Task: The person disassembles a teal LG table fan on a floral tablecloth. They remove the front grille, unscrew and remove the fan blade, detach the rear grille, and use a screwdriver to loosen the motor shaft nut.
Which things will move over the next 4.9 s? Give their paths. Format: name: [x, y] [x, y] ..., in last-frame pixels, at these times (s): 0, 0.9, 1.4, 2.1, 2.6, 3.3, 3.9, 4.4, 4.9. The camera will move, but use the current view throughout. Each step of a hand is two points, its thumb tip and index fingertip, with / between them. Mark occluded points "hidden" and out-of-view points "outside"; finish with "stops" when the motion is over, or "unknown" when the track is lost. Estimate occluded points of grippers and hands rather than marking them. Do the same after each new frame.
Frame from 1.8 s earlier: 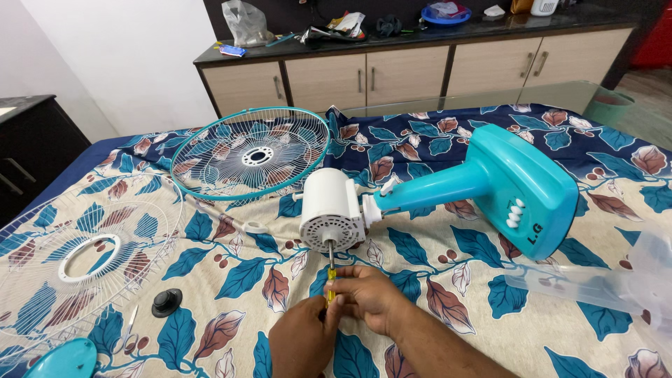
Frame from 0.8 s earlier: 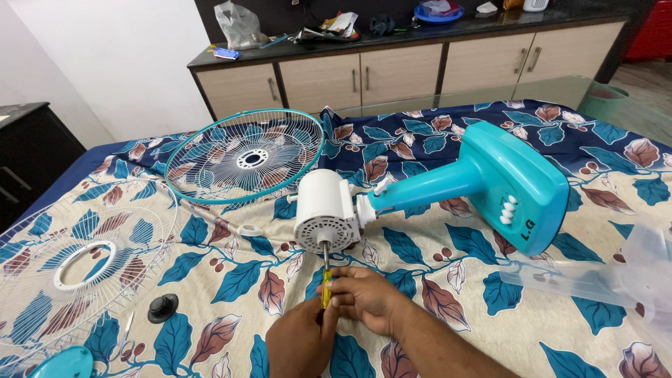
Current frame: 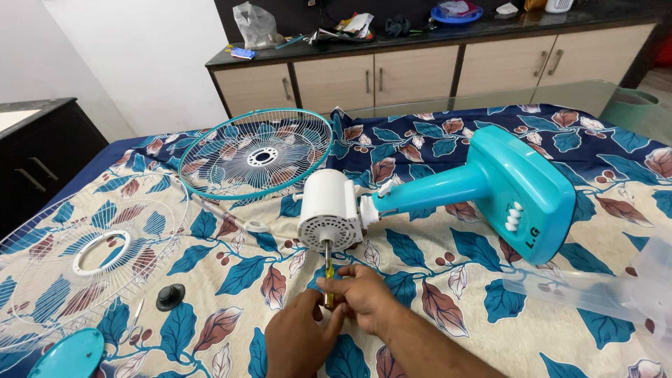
yellow-handled screwdriver: [329, 275] [328, 275] [330, 276] [330, 274] [336, 272] [383, 252] stops
left hand: [340, 309]/[322, 305] [334, 299]/[323, 315] [334, 297]/[324, 314] [337, 306]/[323, 311] [334, 301]/[333, 308] [335, 304]/[326, 303] [336, 248]/[325, 251] stops
right hand: [322, 281]/[335, 274] [329, 284]/[336, 272] [329, 284]/[333, 273] [325, 282]/[333, 273] [324, 282]/[329, 277] [378, 257]/[388, 252] stops

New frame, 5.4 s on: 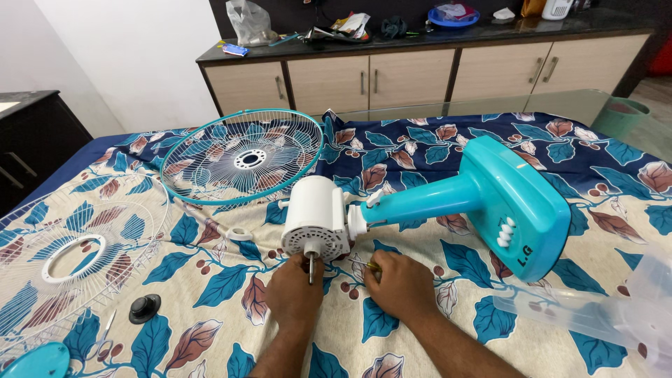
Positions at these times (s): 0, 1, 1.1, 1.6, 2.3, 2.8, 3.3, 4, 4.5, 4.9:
yellow-handled screwdriver: [371, 267] [372, 268] [372, 266] [371, 266] [372, 267] [371, 270] [368, 286] [214, 350] [213, 353] [217, 376]
left hand: [320, 259]/[311, 266] [321, 261]/[310, 266] [320, 260]/[309, 262] [320, 261]/[311, 270] [321, 263]/[312, 271] [312, 291]/[308, 288] [128, 345]/[126, 348] [133, 342]/[127, 342] [142, 351]/[118, 336] [115, 348]/[101, 337]
right hand: [368, 270]/[378, 271] [368, 271]/[379, 271] [367, 271]/[379, 271] [367, 271]/[379, 271] [369, 271]/[379, 271] [368, 273]/[378, 272] [362, 286]/[372, 282] [201, 371]/[200, 340] [209, 369]/[214, 344] [209, 373]/[214, 359]

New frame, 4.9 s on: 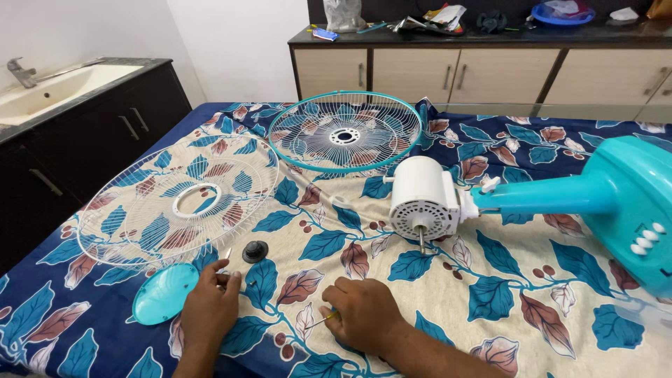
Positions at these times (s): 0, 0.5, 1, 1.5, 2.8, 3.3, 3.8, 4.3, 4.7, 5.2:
yellow-handled screwdriver: [330, 316] [398, 311] [447, 277] [432, 260] stops
left hand: [237, 274]/[224, 264] [244, 273]/[226, 266] [409, 240]/[409, 249] [424, 253]/[420, 254] [444, 296]/[407, 219] [445, 295]/[408, 220] [444, 294]/[407, 222] [448, 295]/[407, 222] stops
right hand: [323, 311]/[327, 301] [401, 340]/[384, 307] [447, 282]/[437, 274] [432, 260]/[418, 255] [440, 258]/[423, 252] [435, 258]/[425, 253] [445, 260]/[431, 254] [442, 262]/[433, 254] [439, 260]/[433, 250] [440, 257]/[431, 250]

